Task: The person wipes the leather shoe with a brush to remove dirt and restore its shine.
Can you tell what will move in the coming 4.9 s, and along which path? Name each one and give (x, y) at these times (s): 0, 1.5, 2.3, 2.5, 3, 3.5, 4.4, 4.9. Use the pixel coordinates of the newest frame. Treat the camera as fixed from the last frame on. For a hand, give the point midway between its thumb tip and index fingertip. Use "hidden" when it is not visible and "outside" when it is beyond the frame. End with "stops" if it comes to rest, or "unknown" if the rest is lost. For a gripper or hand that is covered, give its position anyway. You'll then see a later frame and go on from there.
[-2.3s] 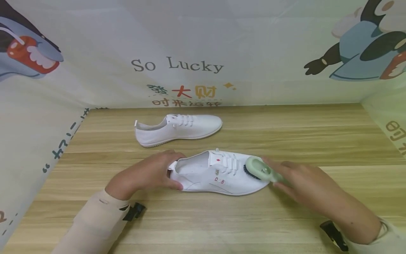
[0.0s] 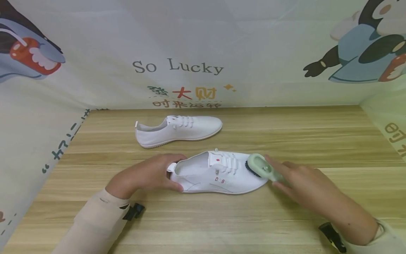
white leather shoe: (218, 174) (228, 179) (226, 176) (225, 180) (223, 188) (220, 192) (222, 191) (224, 189)
light green shoe brush: (264, 169) (269, 158) (269, 160) (269, 162) (262, 171) (234, 176) (240, 175) (263, 172)
right hand: (259, 167) (267, 156) (268, 159) (268, 161) (260, 167) (231, 172) (237, 171) (267, 172)

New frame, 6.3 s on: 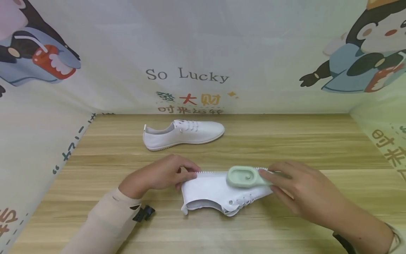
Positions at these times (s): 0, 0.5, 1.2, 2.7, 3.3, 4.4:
white leather shoe: (227, 191) (229, 189) (227, 190) (228, 187) (233, 181) (222, 165)
light green shoe brush: (252, 177) (276, 172) (260, 175) (275, 167) (295, 150) (302, 166)
left hand: (194, 172) (195, 172) (195, 172) (194, 171) (200, 170) (192, 156)
right hand: (255, 175) (282, 174) (265, 172) (279, 167) (294, 150) (296, 168)

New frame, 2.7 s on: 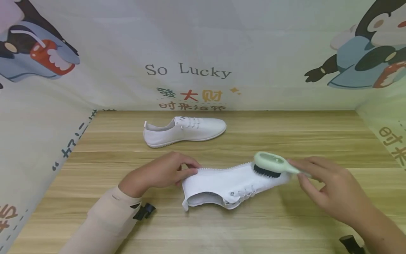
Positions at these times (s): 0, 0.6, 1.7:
white leather shoe: (230, 185) (235, 180) (223, 163)
light green shoe brush: (277, 165) (299, 148) (306, 164)
left hand: (195, 169) (201, 168) (193, 154)
right hand: (282, 166) (298, 148) (299, 166)

